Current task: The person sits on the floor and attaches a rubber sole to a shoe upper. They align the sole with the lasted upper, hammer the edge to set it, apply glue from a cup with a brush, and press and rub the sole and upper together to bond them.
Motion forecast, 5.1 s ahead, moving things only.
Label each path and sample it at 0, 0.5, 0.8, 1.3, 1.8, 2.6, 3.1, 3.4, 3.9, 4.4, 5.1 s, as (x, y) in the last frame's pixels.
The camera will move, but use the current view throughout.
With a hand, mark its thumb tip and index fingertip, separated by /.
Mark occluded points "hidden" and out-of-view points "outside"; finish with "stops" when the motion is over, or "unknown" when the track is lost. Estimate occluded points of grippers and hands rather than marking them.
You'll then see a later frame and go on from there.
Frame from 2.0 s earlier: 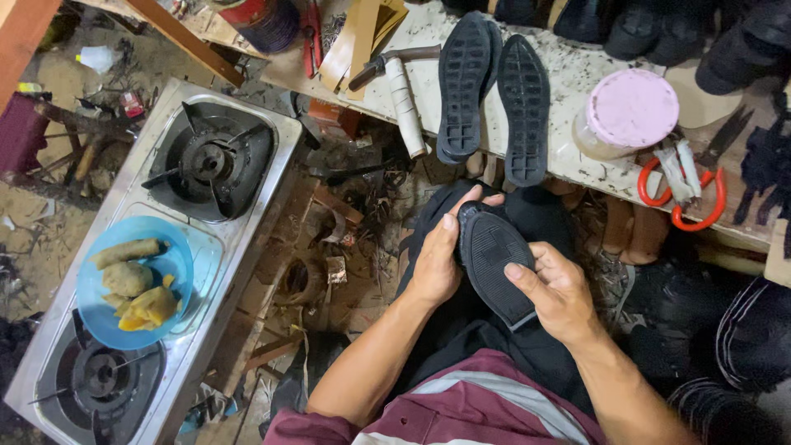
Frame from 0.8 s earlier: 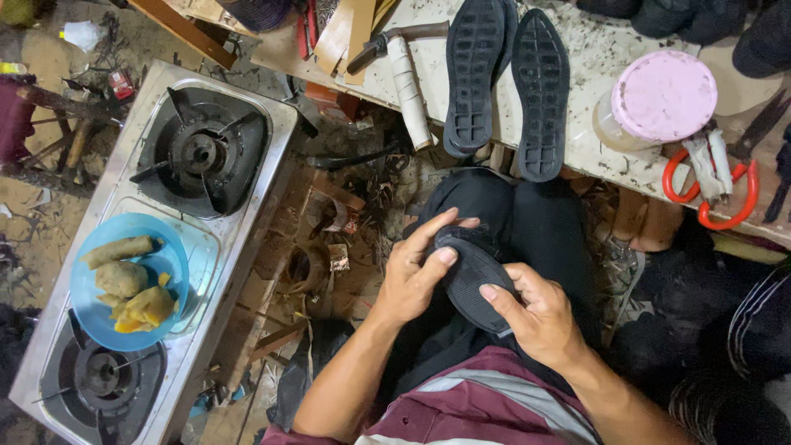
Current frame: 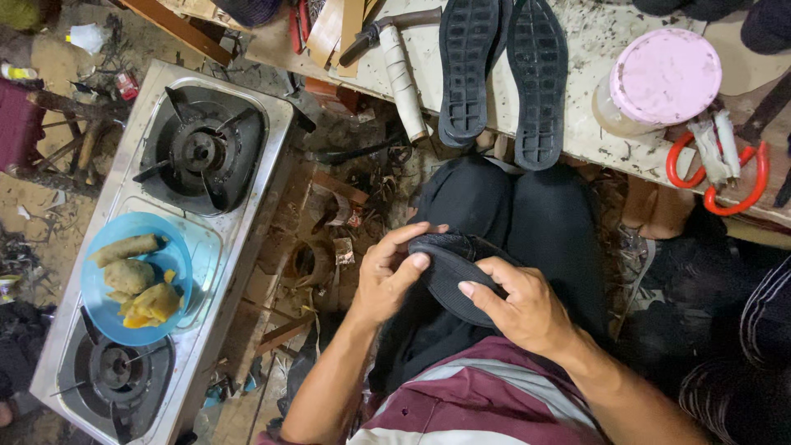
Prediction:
black shoe on wooden last with rubber sole: (460, 274) (451, 280) (454, 274) (474, 273) (495, 268) (578, 239) (608, 199) (624, 178) (682, 148) (688, 81) (678, 62)
left hand: (424, 258)/(426, 230) (417, 265)/(414, 249) (424, 256)/(426, 238) (455, 265)/(455, 240) (459, 258)/(456, 240) (504, 270)/(489, 242) (600, 194)/(594, 158) (603, 163)/(607, 133) (678, 131)/(668, 107) (684, 49)/(663, 35) (678, 23)/outside
right hand: (467, 287)/(471, 274) (455, 288)/(461, 280) (471, 284)/(484, 283) (480, 277)/(490, 279) (529, 292)/(534, 286) (639, 234)/(642, 186) (629, 184)/(643, 152) (641, 178)/(654, 140) (690, 155)/(710, 124) (698, 77)/(719, 51) (694, 59)/(711, 31)

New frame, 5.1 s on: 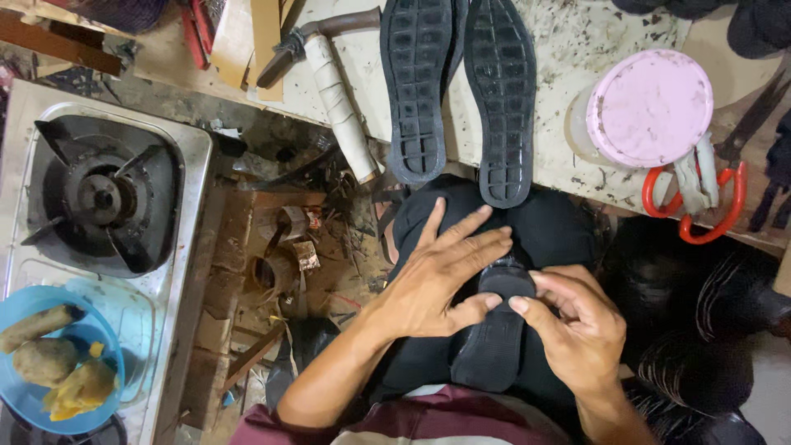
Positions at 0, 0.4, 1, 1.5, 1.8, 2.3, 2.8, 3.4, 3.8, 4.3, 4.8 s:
black shoe on wooden last with rubber sole: (496, 324) (521, 408) outside outside outside outside outside outside outside outside outside
left hand: (492, 301)/(504, 241) (533, 410)/(538, 346) outside outside outside outside outside outside outside outside outside
right hand: (518, 299)/(531, 277) (545, 384)/(559, 361) outside outside outside outside outside outside outside outside outside

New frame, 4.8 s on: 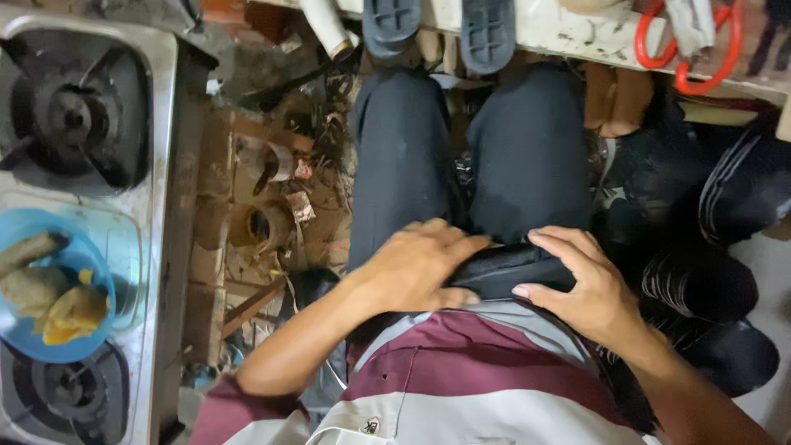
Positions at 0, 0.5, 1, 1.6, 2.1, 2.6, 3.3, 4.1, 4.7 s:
black shoe on wooden last with rubber sole: (501, 269) (529, 277) (539, 297) (531, 288) (520, 233) (485, 246) (449, 265) (468, 283) (467, 274)
left hand: (471, 304)/(478, 245) (503, 304)/(519, 247) (517, 323)/(537, 262) (515, 316)/(532, 256) (489, 219)/(492, 131) (497, 233)/(463, 95) (401, 293)/(396, 249) (426, 321)/(423, 288) (427, 322)/(419, 292)
right hand: (520, 290)/(532, 237) (551, 299)/(564, 264) (556, 309)/(578, 299) (533, 309)/(544, 279) (552, 277)/(521, 199) (496, 292)/(495, 240) (482, 304)/(482, 273) (487, 322)/(498, 261) (487, 303)/(508, 245)

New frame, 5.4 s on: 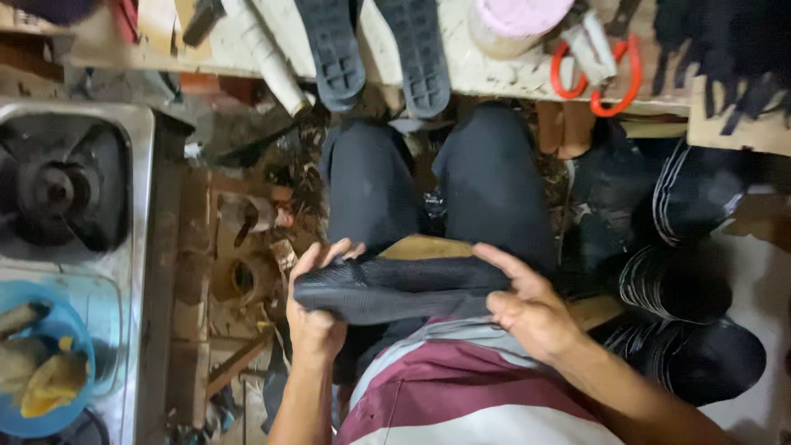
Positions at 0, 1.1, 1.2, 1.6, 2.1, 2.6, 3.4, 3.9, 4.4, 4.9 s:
black shoe on wooden last with rubber sole: (405, 282) (326, 252) (310, 249) (340, 277) (422, 264) (419, 213) (406, 187) (400, 174) (393, 141) (388, 125)
hammer with white wrapped handle: (256, 37) outside outside (295, 55) (541, 300) (515, 234) (525, 161) (511, 171) (497, 128) (487, 108)
left hand: (322, 321)/(317, 243) (246, 205)/(285, 174) (232, 214)/(267, 177) (254, 217)/(282, 182) (397, 176)/(403, 160) (409, 129)/(411, 124) (406, 118)/(403, 111) (399, 116)/(396, 104) (416, 123)/(386, 89) (407, 117)/(385, 87)
right hand: (502, 314)/(477, 257) (140, 11)/outside outside (264, 108)/outside (507, 298)/(493, 270) (469, 216)/(472, 202) (469, 169)/(469, 172) (468, 166)/(462, 157) (453, 125)/(446, 129) (444, 109)/(438, 110)

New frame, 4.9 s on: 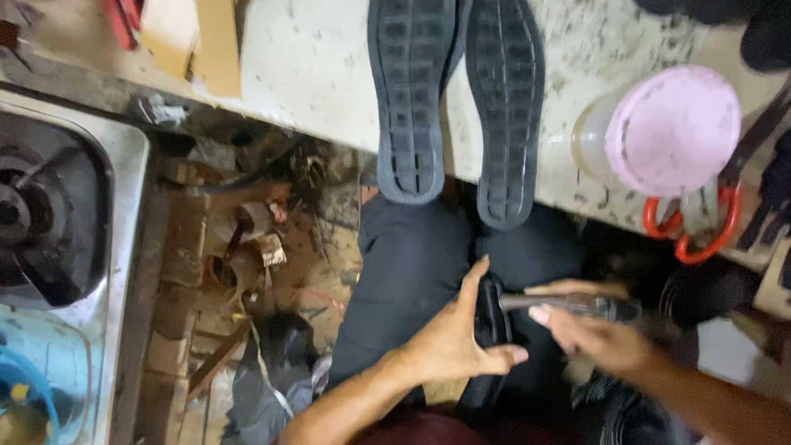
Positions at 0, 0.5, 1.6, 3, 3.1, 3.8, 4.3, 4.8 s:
black shoe on wooden last with rubber sole: (484, 340) (484, 348) outside (459, 332) (459, 340) (467, 335) (489, 416) (457, 389)
hammer with white wrapped handle: (587, 316) (588, 332) outside outside outside (548, 389) (576, 424) (549, 406)
left hand: (518, 364)/(477, 260) (515, 379)/(501, 272) outside (441, 359)/(474, 356) (441, 369)/(467, 351) (453, 365)/(478, 354) (449, 429)/(460, 342) (464, 329)/(470, 311)
right hand: (545, 316)/(530, 300) (555, 320)/(540, 312) outside outside outside (520, 366)/(519, 343) (560, 408)/(544, 378) (527, 383)/(517, 362)

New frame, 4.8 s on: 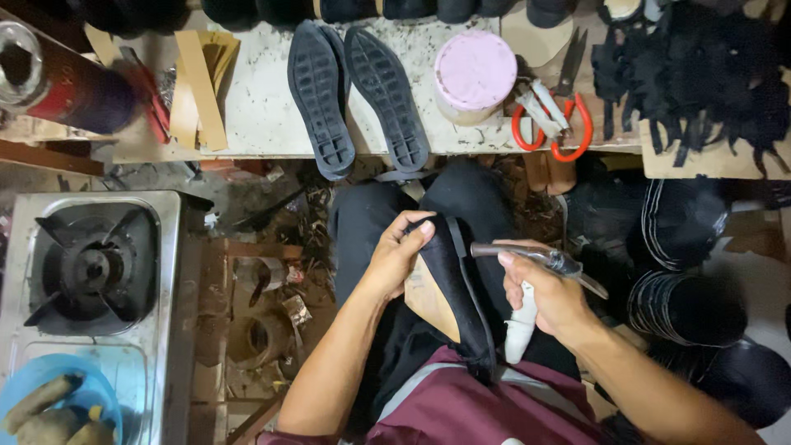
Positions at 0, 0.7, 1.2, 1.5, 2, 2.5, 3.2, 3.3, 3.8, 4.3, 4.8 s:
black shoe on wooden last with rubber sole: (447, 289) (440, 257) (436, 247) (435, 245) (434, 305) (430, 316) (429, 281) (433, 272) (445, 268) stops
hammer with white wrapped handle: (536, 277) (528, 235) (522, 217) (523, 211) (557, 329) (553, 309) (474, 330) (489, 325) (536, 282) (544, 288) (538, 277)
left hand: (430, 226)/(435, 215) (438, 208)/(437, 202) (441, 210)/(439, 200) (443, 209)/(439, 195) (443, 344)/(439, 289) (438, 350)/(434, 299) (388, 291)/(421, 271) (416, 289)/(420, 260) (446, 287)/(435, 261) stops
right hand: (505, 258)/(495, 250) (505, 220)/(490, 215) (494, 211)/(481, 210) (491, 206)/(480, 209) (511, 336)/(498, 308) (513, 330)/(495, 304) (445, 345)/(429, 317) (467, 340)/(459, 298) (499, 283)/(493, 272) (512, 297)/(502, 286) (502, 290)/(491, 279)

